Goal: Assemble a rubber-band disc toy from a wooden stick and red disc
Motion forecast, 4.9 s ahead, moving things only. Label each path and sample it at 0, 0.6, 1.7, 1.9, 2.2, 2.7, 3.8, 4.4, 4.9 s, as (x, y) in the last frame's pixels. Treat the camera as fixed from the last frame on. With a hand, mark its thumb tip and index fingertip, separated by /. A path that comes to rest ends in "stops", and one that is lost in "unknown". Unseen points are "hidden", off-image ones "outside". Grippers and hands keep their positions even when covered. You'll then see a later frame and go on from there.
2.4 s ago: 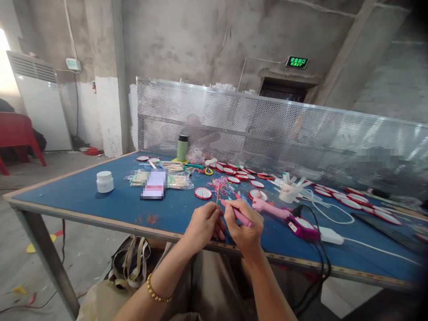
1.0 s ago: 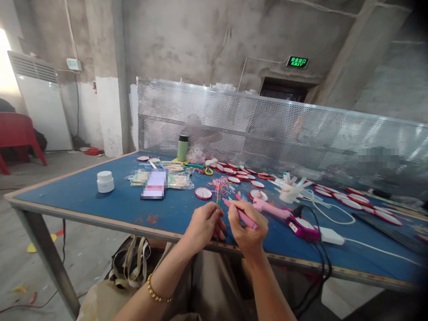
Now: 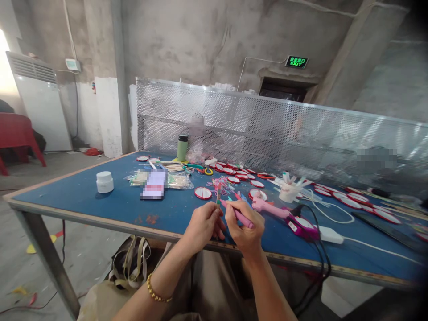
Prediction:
pink marker pen: (237, 214) (236, 215) (236, 212) (236, 212) (237, 212) (237, 211) (237, 211) (242, 212) (253, 211)
left hand: (223, 209)/(223, 218) (224, 208)/(223, 218) (223, 209)/(223, 218) (222, 209)/(223, 218) (223, 209)/(223, 218) (223, 209)/(223, 218) (223, 209)/(223, 217) (224, 208)/(224, 216) (227, 202)/(222, 205)
right hand: (228, 208)/(224, 206) (228, 209)/(223, 207) (228, 206)/(223, 203) (229, 205)/(224, 204) (229, 205)/(225, 203) (229, 205)/(224, 203) (229, 204)/(225, 202) (233, 204)/(230, 203) (243, 203)/(241, 201)

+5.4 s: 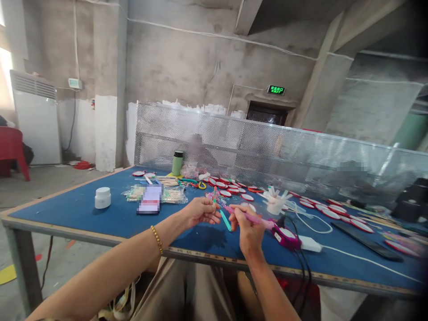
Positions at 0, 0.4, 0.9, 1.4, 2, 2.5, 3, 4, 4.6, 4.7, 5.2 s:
pink marker pen: (237, 213) (243, 197) (237, 196) (237, 206) (235, 208) stops
thin wooden stick: (215, 198) (220, 188) (217, 195) (217, 198) stops
left hand: (219, 207)/(219, 208) (225, 199)/(224, 201) (225, 206)/(221, 208) (226, 208)/(221, 210) (225, 211)/(223, 212) stops
right hand: (237, 208)/(233, 208) (235, 191)/(233, 193) (231, 189)/(229, 191) (231, 201)/(228, 203) (228, 203)/(225, 204) stops

